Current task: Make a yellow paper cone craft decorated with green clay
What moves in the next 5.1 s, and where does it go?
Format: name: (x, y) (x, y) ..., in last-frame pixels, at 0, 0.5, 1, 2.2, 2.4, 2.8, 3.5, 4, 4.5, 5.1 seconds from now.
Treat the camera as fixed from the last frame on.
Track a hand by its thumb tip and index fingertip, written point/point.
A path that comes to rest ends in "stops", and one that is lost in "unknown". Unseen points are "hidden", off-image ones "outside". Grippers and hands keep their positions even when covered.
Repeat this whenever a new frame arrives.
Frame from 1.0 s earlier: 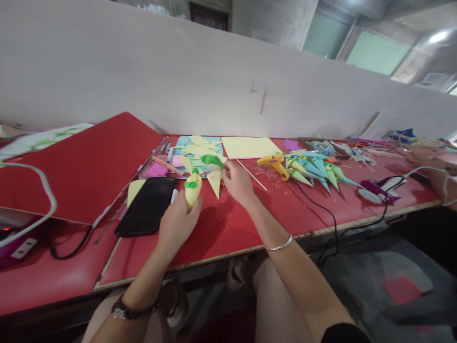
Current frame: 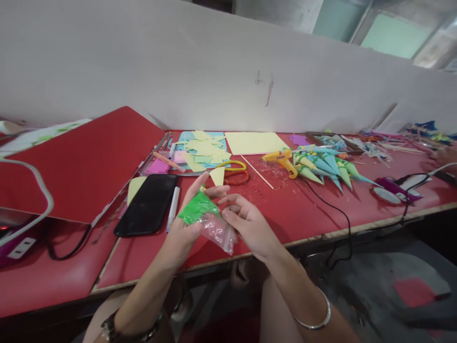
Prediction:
clear plastic bag of green clay: (207, 219) (203, 206) (203, 204) (213, 215) (214, 218) (216, 221) (213, 233) (213, 211) (223, 204) (225, 200)
small lump of green clay: hidden hidden hidden hidden hidden hidden hidden (220, 218) (250, 196) (235, 205)
left hand: (207, 217)/(207, 177) (189, 187)/(205, 187) (199, 192)/(205, 186) (209, 201)/(208, 211) (205, 199)/(206, 218) (206, 199)/(218, 211) (217, 204)/(216, 227) (204, 196)/(199, 216) (217, 205)/(216, 191) (228, 211)/(231, 199)
right hand: (221, 210)/(220, 206) (230, 214)/(219, 216) (225, 221)/(210, 215) (226, 226)/(204, 209) (212, 234)/(202, 208) (209, 235)/(198, 211) (211, 247)/(200, 243) (221, 219)/(216, 219) (257, 191)/(252, 198) (241, 199)/(235, 203)

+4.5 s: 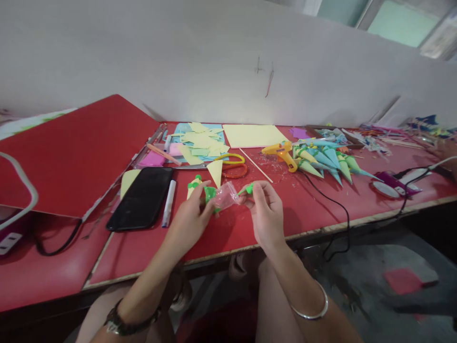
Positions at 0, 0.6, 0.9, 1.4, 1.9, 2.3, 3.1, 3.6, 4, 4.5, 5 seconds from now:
small lump of green clay: (248, 190) (232, 199) (232, 198) (214, 198) (204, 192) (219, 199) (202, 191) (213, 196) (222, 200) (162, 195) hidden
left hand: (214, 199)/(213, 184) (225, 204)/(228, 192) (225, 205)/(228, 199) (222, 201)/(221, 192) (210, 194)/(205, 195) (218, 201)/(228, 195) (201, 188)/(212, 193) (225, 206)/(234, 203) (223, 204)/(226, 210) (170, 184)/(175, 188) (201, 194)/(185, 191)
right hand: (255, 184)/(250, 191) (239, 192)/(233, 197) (240, 190)/(232, 196) (227, 205)/(215, 196) (247, 200)/(235, 192) (229, 216)/(210, 209) (227, 216)/(210, 196) (231, 207)/(216, 197) (231, 204)/(225, 204) (239, 196)/(235, 193) (235, 198)/(233, 197)

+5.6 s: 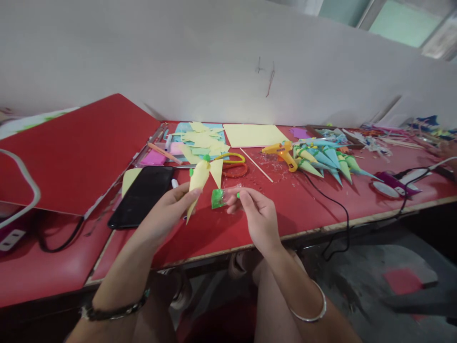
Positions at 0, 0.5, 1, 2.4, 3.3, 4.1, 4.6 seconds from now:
yellow paper cone with green decorations: (199, 181) (205, 189) (228, 202) (229, 206) (229, 207) (229, 207) (208, 190)
left hand: (205, 192)/(198, 200) (222, 204)/(219, 205) (240, 218)/(239, 218) (243, 219)/(240, 227) (242, 217)/(236, 229) (241, 218)/(236, 231) (226, 195)/(225, 209)
right hand: (242, 192)/(229, 194) (238, 197)/(237, 201) (240, 197)/(235, 193) (237, 199)/(235, 184) (236, 202)/(236, 187) (238, 203)/(238, 189) (237, 200)/(234, 188)

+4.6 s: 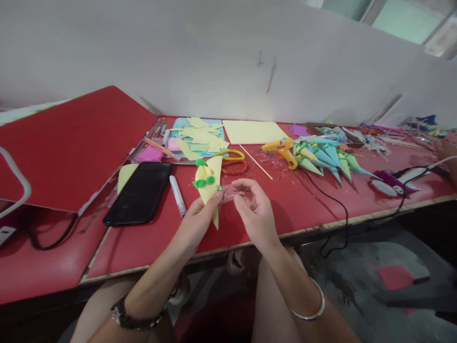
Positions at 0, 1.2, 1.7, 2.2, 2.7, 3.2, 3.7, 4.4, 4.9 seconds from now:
yellow paper cone with green decorations: (207, 187) (203, 188) (207, 186) (203, 186) (205, 187) (197, 186) (201, 186) (205, 186) (206, 189)
small lump of green clay: hidden hidden (230, 193) (227, 197) (228, 197) (244, 189) (236, 187) (227, 196) (229, 204)
left hand: (225, 193)/(224, 206) (221, 192)/(223, 201) (228, 198)/(226, 199) (229, 198)/(228, 194) (228, 198)/(227, 196) (220, 192)/(214, 206) (222, 190)/(227, 197) (230, 196)/(224, 203) (232, 199)/(226, 210)
right hand: (236, 197)/(233, 185) (227, 202)/(217, 198) (234, 197)/(228, 190) (229, 201)/(219, 193) (230, 200)/(221, 194) (252, 187)/(247, 187) (241, 190)/(240, 183) (231, 199)/(221, 195) (256, 185)/(245, 180)

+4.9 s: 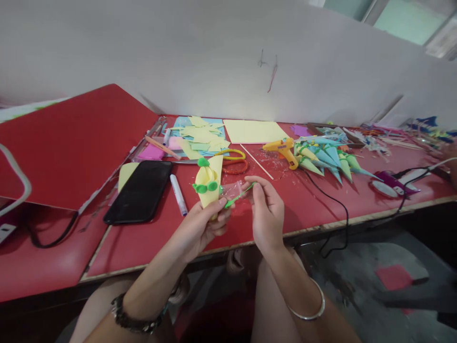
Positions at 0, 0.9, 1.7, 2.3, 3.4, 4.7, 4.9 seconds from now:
yellow paper cone with green decorations: (208, 188) (208, 185) (217, 191) (211, 188) (229, 206) (241, 201) (239, 202)
left hand: (234, 198)/(227, 209) (232, 194)/(227, 201) (238, 203)/(234, 211) (231, 205)/(233, 201) (245, 222)/(238, 239) (231, 198)/(231, 204) (232, 198)/(237, 202)
right hand: (258, 185)/(247, 180) (230, 198)/(224, 196) (240, 192)/(234, 186) (243, 189)/(240, 189) (250, 196)/(244, 205) (255, 184)/(252, 189) (247, 189)/(245, 191)

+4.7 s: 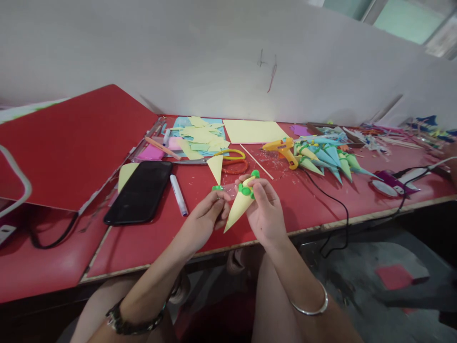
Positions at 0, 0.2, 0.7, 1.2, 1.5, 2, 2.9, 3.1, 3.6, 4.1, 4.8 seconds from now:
yellow paper cone with green decorations: (241, 201) (239, 202) (235, 193) (231, 197) (228, 199) (227, 200) (228, 200) (228, 200) (229, 200) (229, 200) (222, 193)
left hand: (231, 199)/(231, 204) (231, 198)/(237, 202) (234, 218)/(236, 214) (239, 211)/(225, 225) (236, 209)/(225, 224) (236, 207)/(230, 221) (238, 210)/(231, 221) (238, 210)/(231, 222) (238, 212)/(232, 223) (238, 210)/(236, 217) (231, 197)/(235, 208)
right hand: (255, 184)/(251, 189) (247, 189)/(244, 191) (224, 205)/(220, 206) (254, 188)/(250, 185) (250, 189)/(248, 184) (236, 198)/(229, 189) (235, 195)/(236, 179) (236, 196)/(235, 180) (236, 197)/(241, 182) (236, 196)/(238, 184) (242, 192)/(240, 180)

